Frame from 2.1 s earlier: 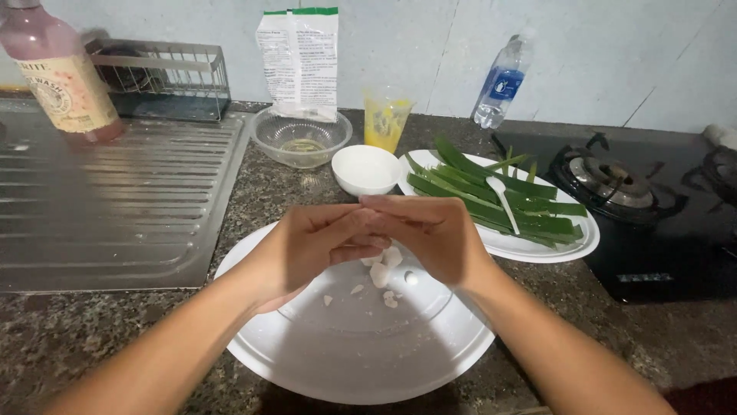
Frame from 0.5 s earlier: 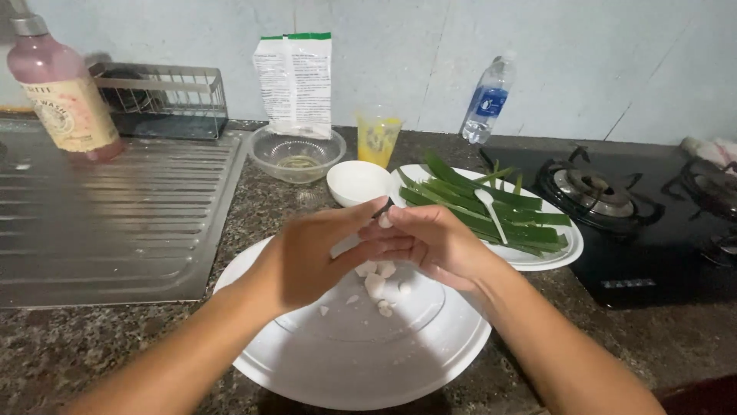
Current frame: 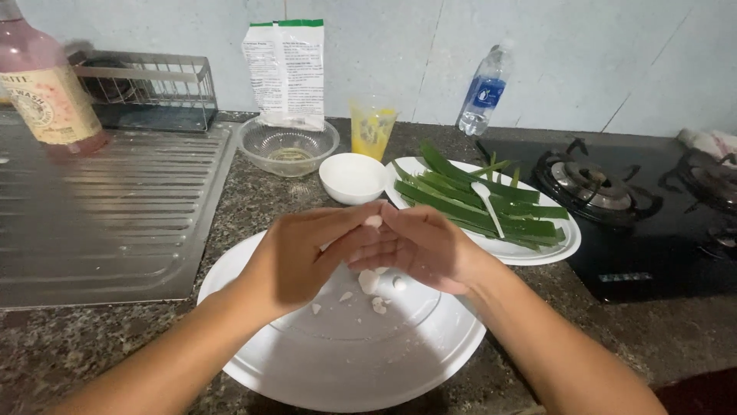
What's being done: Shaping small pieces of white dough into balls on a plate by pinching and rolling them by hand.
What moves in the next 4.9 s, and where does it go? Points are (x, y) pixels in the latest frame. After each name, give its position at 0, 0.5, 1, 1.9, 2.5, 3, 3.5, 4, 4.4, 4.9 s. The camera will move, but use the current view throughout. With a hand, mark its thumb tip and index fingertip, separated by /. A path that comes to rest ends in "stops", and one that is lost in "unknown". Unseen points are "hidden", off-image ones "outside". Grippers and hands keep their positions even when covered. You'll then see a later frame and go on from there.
left hand: (364, 233)/(384, 203) (350, 237)/(370, 206) (366, 243)/(368, 207) (359, 228)/(380, 204) (373, 233)/(392, 205) (373, 227)/(387, 201) (372, 236)/(383, 203) (371, 226)/(385, 198) (367, 227)/(381, 203) (356, 235)/(377, 211)
right hand: (391, 205)/(352, 235) (376, 205)/(347, 229) (373, 206)/(343, 234) (379, 216)/(352, 235) (379, 214)/(361, 239) (384, 213)/(364, 247) (393, 211)/(383, 258) (392, 215)/(384, 252) (386, 218)/(362, 245) (369, 224)/(343, 233)

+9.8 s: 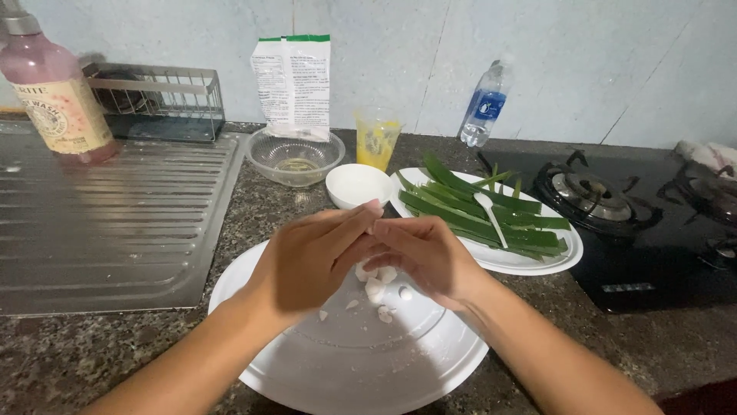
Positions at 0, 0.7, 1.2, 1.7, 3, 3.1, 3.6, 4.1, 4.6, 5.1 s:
left hand: (375, 238)/(377, 228) (374, 242)/(381, 217) (366, 240)/(380, 220) (368, 244)/(377, 219) (373, 243)/(380, 230) (369, 242)/(377, 220) (372, 242)/(384, 214) (372, 236)/(385, 201) (372, 241)/(384, 211) (379, 238)/(389, 214)
right hand: (380, 228)/(352, 237) (377, 226)/(353, 233) (380, 228)/(357, 239) (377, 231)/(353, 243) (384, 232)/(356, 248) (384, 224)/(356, 241) (390, 221)/(364, 249) (399, 222)/(366, 240) (393, 229)/(369, 247) (393, 230)/(368, 250)

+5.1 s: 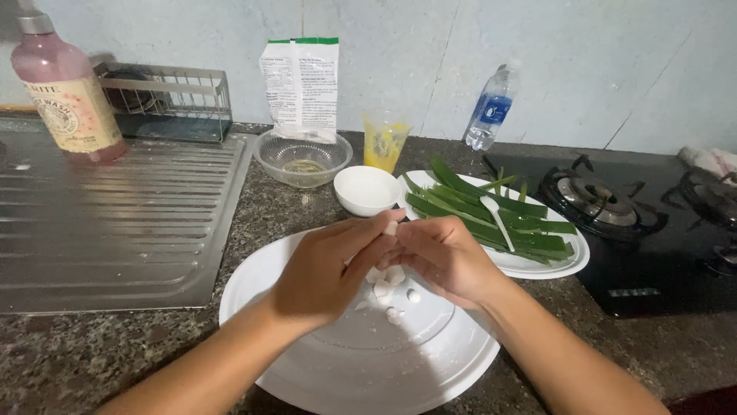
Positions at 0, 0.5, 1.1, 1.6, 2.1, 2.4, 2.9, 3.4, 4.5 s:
left hand: (391, 240)/(401, 217) (383, 235)/(392, 212) (391, 244)/(401, 220) (383, 245)/(396, 223) (384, 247)/(402, 222) (388, 249)/(407, 223) (383, 247)/(397, 217) (382, 239)/(386, 228) (380, 242)/(393, 221)
right hand: (403, 232)/(379, 252) (405, 225)/(379, 237) (398, 230)/(372, 243) (385, 244)/(366, 240) (382, 244)/(367, 250) (385, 241)/(367, 242) (386, 237)/(368, 223) (385, 234)/(361, 226) (389, 245)/(363, 237)

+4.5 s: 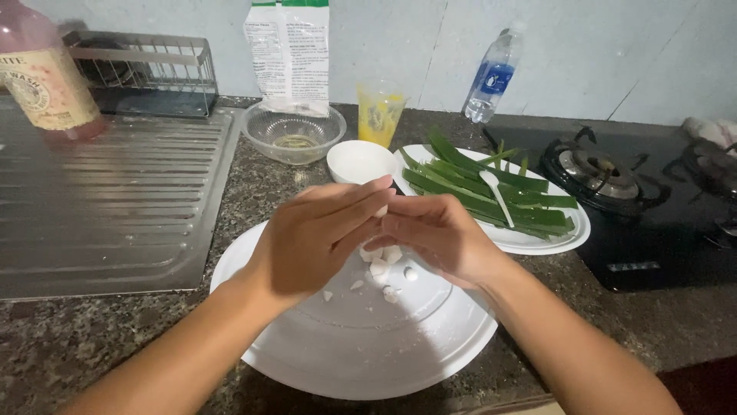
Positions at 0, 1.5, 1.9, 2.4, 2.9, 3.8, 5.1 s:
left hand: (376, 219)/(389, 197) (380, 229)/(386, 215) (386, 226)/(407, 201) (383, 235)/(398, 208) (388, 241)/(398, 208) (381, 228)/(397, 211) (343, 246)/(354, 252)
right hand: (385, 221)/(358, 214) (382, 214)/(358, 236) (396, 213)/(380, 245) (389, 220)/(375, 252) (388, 223)/(368, 241) (383, 225)/(359, 224) (393, 305)/(381, 280)

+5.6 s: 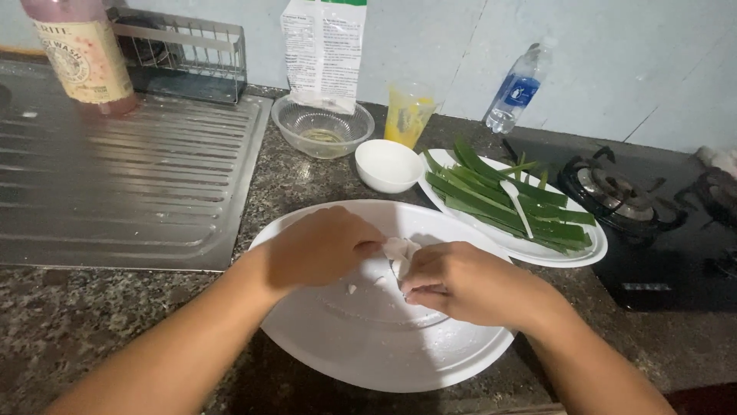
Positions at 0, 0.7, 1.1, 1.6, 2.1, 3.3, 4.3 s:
small ragged white dough lump: (405, 293) (376, 278) stops
left hand: (373, 246)/(376, 252) (347, 299)/(352, 288) (357, 271)/(357, 276) (373, 244)/(373, 240) (375, 275)/(380, 272) (365, 244)/(360, 252) (361, 226)/(362, 243)
right hand: (409, 296)/(396, 297) (376, 279)/(367, 273) (377, 280)/(370, 279) (378, 269)/(375, 268) (413, 256)/(403, 253) (401, 143)/(404, 165) (383, 278)/(378, 291)

